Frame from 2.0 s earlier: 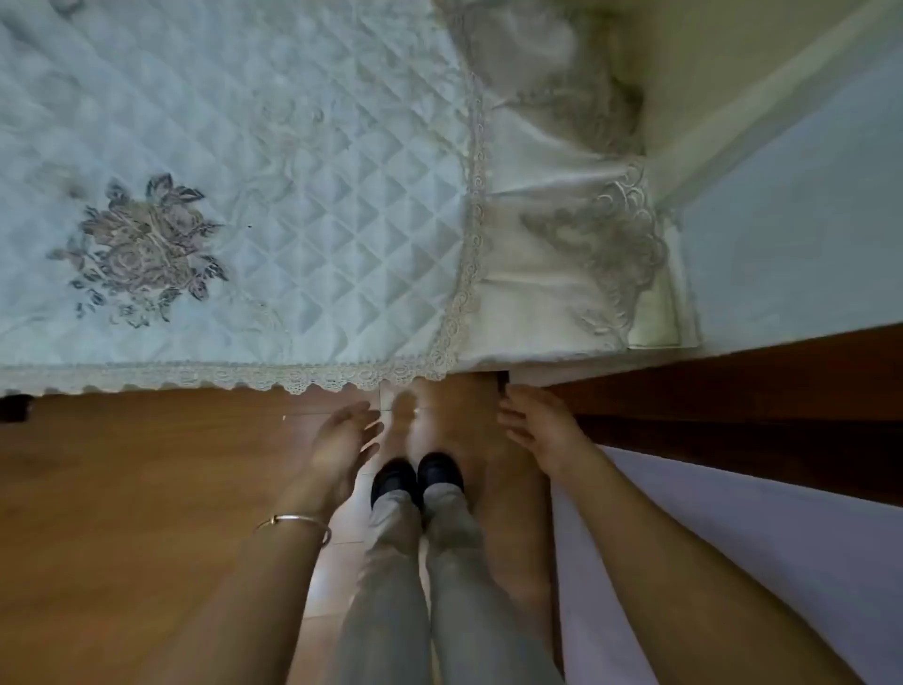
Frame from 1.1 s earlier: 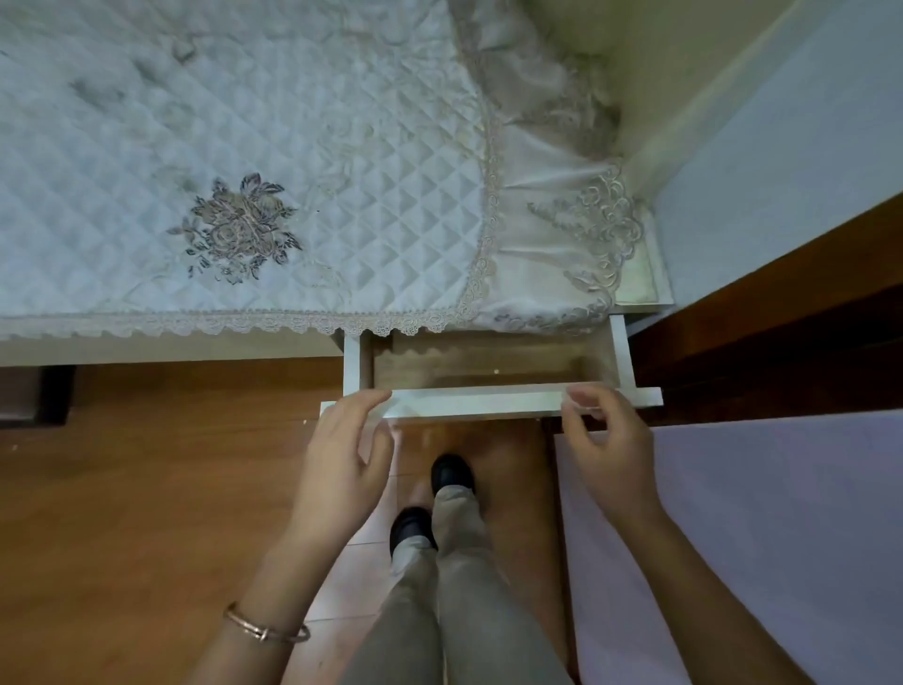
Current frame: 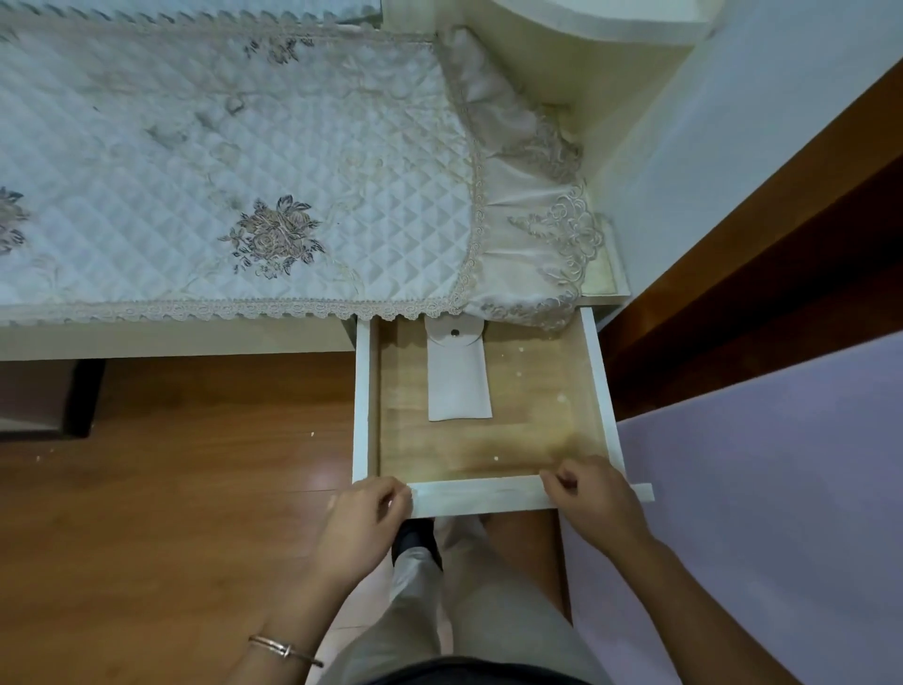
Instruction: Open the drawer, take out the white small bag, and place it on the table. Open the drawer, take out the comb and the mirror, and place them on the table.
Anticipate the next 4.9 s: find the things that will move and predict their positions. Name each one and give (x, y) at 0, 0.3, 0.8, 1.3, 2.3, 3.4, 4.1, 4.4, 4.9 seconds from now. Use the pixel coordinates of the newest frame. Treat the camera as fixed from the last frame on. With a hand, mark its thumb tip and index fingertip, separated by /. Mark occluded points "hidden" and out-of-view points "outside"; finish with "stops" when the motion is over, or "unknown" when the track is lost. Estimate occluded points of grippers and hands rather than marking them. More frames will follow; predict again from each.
small white wooden drawer: (485, 417) (491, 415) (493, 410) (490, 420) (483, 406) (470, 328) stops
small white snap pouch: (457, 366) (457, 366) (445, 355) (470, 385) (394, 188) stops
left hand: (404, 487)/(406, 512) (376, 444)/(381, 418) (369, 439)/(364, 417) (373, 433)/(360, 417) (370, 419)/(366, 410) (379, 332)/(378, 289) (318, 413)/(327, 407) (169, 629)/(173, 626) (51, 600)/(66, 596)
right hand: (545, 469)/(569, 494) (495, 432)/(497, 438) (446, 382)/(475, 378) (492, 406)/(489, 380) (507, 384)/(503, 375) (517, 336)/(523, 293) (519, 364)/(527, 325) (409, 561)/(413, 558) (323, 546)/(323, 557)

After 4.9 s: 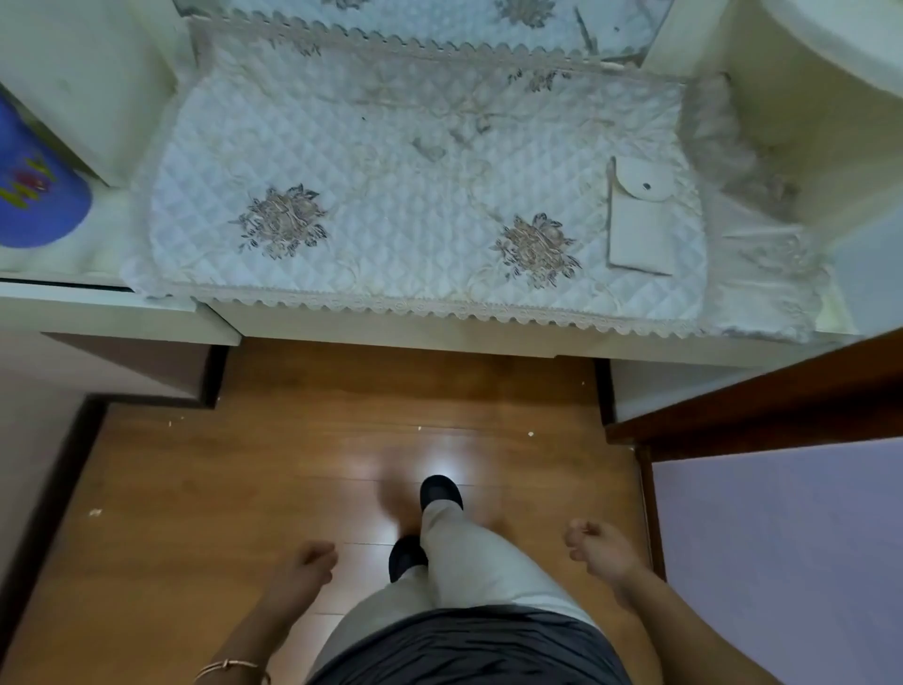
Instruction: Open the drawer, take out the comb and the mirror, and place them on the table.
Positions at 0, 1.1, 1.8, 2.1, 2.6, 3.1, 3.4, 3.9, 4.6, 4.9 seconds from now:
wide white drawer: (388, 332) (386, 352) (383, 346) (385, 345) (384, 379) (382, 429) (385, 434) (394, 445) stops
small white comb: hidden hidden hidden hidden (341, 423) (341, 423) (341, 423) (346, 402) (359, 368) (372, 244)
yellow hand mirror: hidden hidden hidden hidden (472, 370) (472, 370) (472, 370) (478, 394) (437, 410) (479, 283)
left hand: (334, 555)/(334, 554) (309, 358)/(320, 350) (304, 392)/(316, 378) (304, 350)/(308, 345) (291, 409)/(287, 426) (274, 489)/(259, 519) (291, 483)/(287, 503) (374, 414)/(324, 405) (367, 399)/(374, 388) (373, 264)/(372, 250)
right hand: (574, 535)/(567, 546) (472, 361)/(468, 361) (453, 397)/(451, 393) (454, 356)/(456, 353) (447, 413)/(453, 437) (444, 497)/(463, 529) (444, 502)/(465, 534) (451, 425)/(469, 417) (436, 449)/(444, 435) (466, 326)/(474, 312)

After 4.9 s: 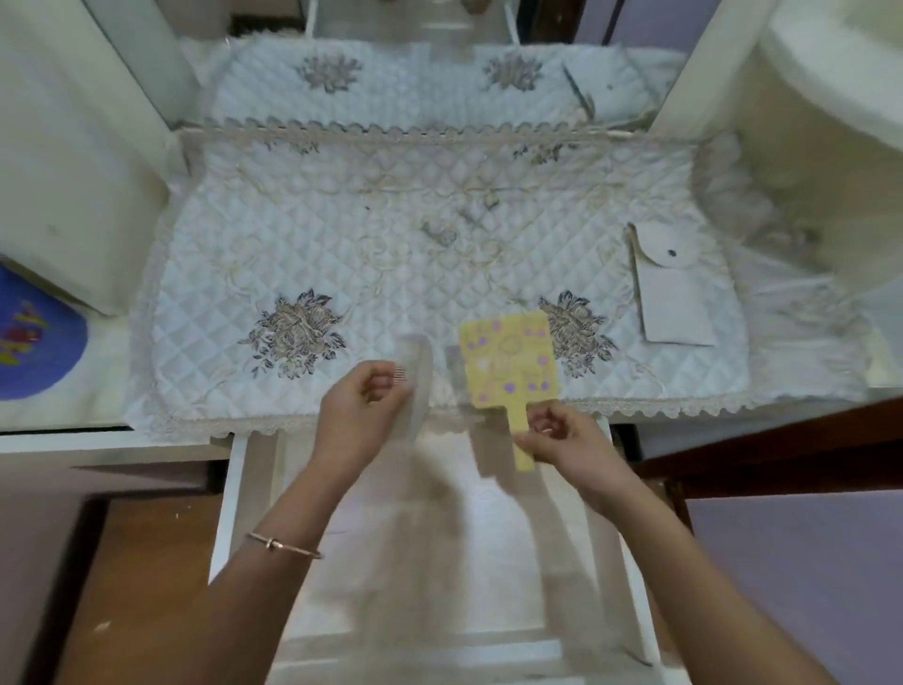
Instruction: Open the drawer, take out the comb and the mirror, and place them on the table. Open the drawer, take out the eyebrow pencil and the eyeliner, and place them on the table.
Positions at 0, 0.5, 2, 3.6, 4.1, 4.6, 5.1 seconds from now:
wide white drawer: (437, 551) (437, 551) (432, 513) (427, 427) stops
small white comb: (412, 381) (444, 312) stops
yellow hand mirror: (511, 371) (533, 291) (540, 285) stops
left hand: (408, 386)/(405, 373) (426, 314)/(428, 295) (328, 645)/(322, 614) (191, 666)/(201, 646) unknown
right hand: (514, 439)/(522, 427) (536, 323)/(537, 321) (520, 630)/(533, 606) (447, 561)/(458, 516) outside (179, 593)/(192, 589) (94, 482)/(115, 446)

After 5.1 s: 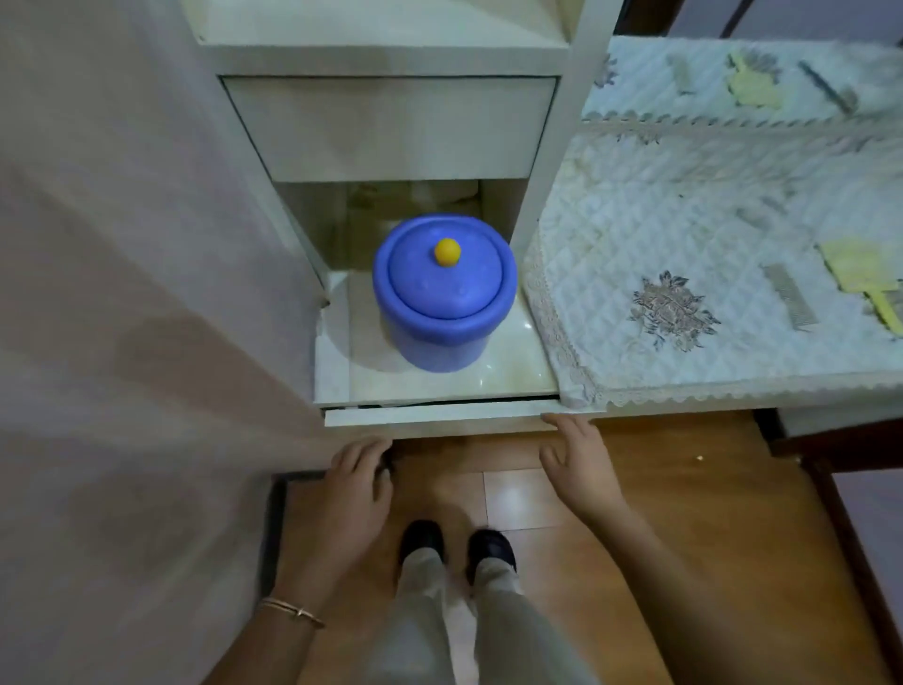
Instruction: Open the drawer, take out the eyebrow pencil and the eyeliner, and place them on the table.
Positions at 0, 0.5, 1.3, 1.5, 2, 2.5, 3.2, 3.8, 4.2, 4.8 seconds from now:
small white wooden drawer: (459, 419) (457, 417) (476, 490) (475, 508) (472, 491) (472, 491) (472, 491) (472, 491) (472, 491) (472, 515)
thin silver eyebrow pencil: hidden hidden (401, 507) (401, 507) (389, 465) (415, 455) (642, 323) (648, 294) stops
black eyeliner pen: hidden hidden (476, 472) (476, 472) (476, 472) (469, 461) (718, 308) (717, 285) (710, 293) (710, 293)
left hand: (379, 475)/(386, 446) (385, 445)/(392, 395) (394, 542)/(393, 554) (395, 567)/(394, 579) (395, 489)/(399, 469) (413, 478)/(408, 455) (633, 320)/(628, 312) (646, 294)/(636, 291) (520, 440)/(525, 433) (414, 616)/(412, 595)
right hand: (547, 445)/(543, 415) (530, 430)/(526, 391) (549, 529)/(571, 561) (551, 557)/(572, 588) (485, 497)/(487, 492) (473, 489)/(477, 475) (700, 331)/(700, 323) (711, 302)/(717, 288) (631, 453)/(624, 444) (540, 604)/(549, 585)

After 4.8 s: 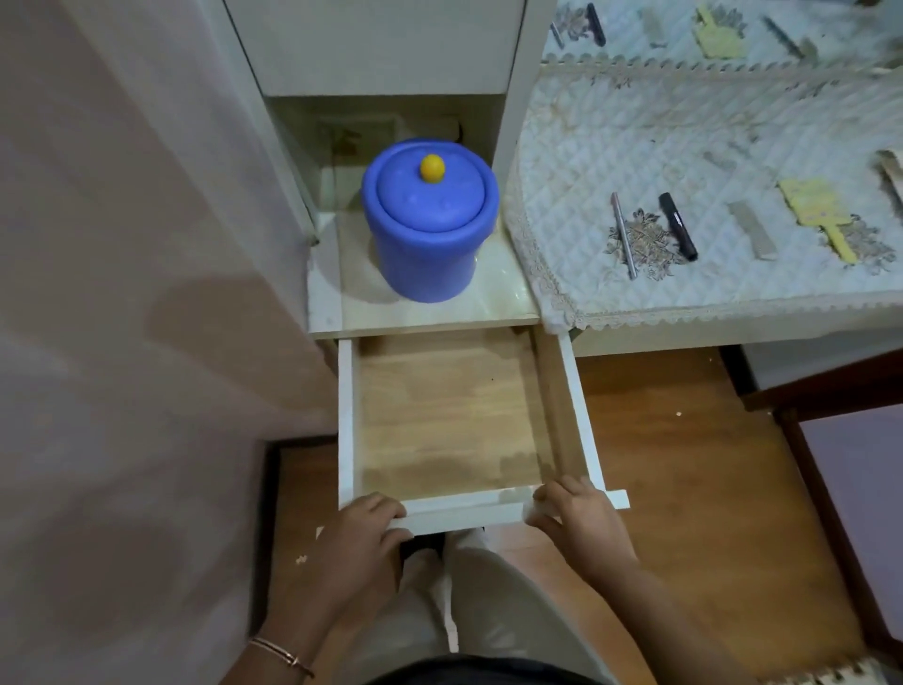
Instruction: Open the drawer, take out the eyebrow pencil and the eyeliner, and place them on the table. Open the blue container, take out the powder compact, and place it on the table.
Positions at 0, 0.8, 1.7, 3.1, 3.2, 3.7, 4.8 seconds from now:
small white wooden drawer: (463, 431) (452, 342) (445, 310) (445, 310) (445, 310) (445, 310) hidden
blue lid with yellow knob: (430, 188) (430, 188) (430, 188) (527, 173) (531, 176) (437, 188) (414, 195)
round white powder compact: hidden hidden hidden (444, 209) (447, 201) (352, 163) (610, 201)
left hand: (412, 519)/(409, 503) (393, 359)/(382, 328) (394, 294)/(373, 260) (448, 228)/(440, 208) (453, 220)/(443, 198) (378, 188)/(329, 124) (626, 229)/(626, 141)
right hand: (528, 504)/(537, 491) (511, 368)/(506, 318) (511, 302)/(500, 292) (543, 137)/(541, 137) (551, 139)/(547, 138) (445, 154)/(443, 151) (612, 213)/(613, 183)

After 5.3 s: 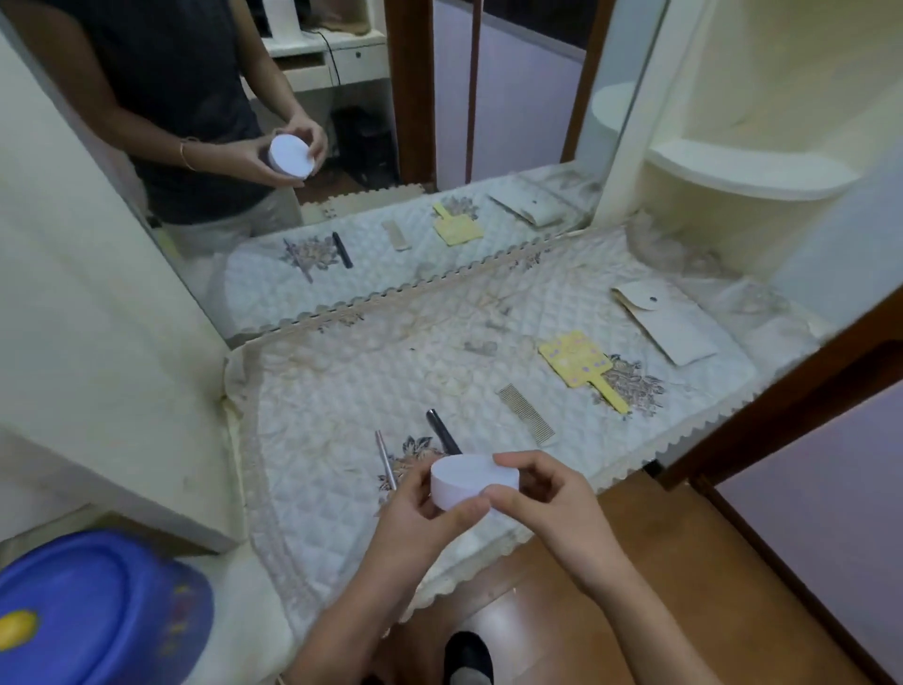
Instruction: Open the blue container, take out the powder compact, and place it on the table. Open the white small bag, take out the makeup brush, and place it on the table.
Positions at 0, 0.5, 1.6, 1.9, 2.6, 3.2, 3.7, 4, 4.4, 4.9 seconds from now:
black eyeliner pen: (443, 434) (443, 434) (443, 434) (443, 434) (443, 434) (487, 410) (461, 428) (433, 447) (442, 448) (448, 458)
round white powder compact: (474, 482) (522, 417) (536, 404) (509, 404) (509, 400) (504, 389) stops
small black eyeliner cap: hidden hidden hidden hidden hidden hidden hidden (458, 414) (462, 446) (464, 438)
left hand: (490, 512)/(469, 471) (532, 460)/(520, 419) (550, 436)/(494, 415) (527, 435)/(471, 415) (504, 435)/(467, 427) (484, 427)/(477, 415) (464, 461)/(462, 451) (446, 467)/(449, 458) (450, 459)/(445, 466) (396, 470)/(391, 469)
right hand: (488, 498)/(488, 465) (535, 439)/(532, 434) (497, 355)/(506, 370) (483, 360)/(480, 371) (595, 389)/(589, 379) (506, 383)/(500, 374) (455, 390)/(457, 383) (450, 403)/(450, 401) (448, 430)/(450, 434) (431, 414)/(427, 420)

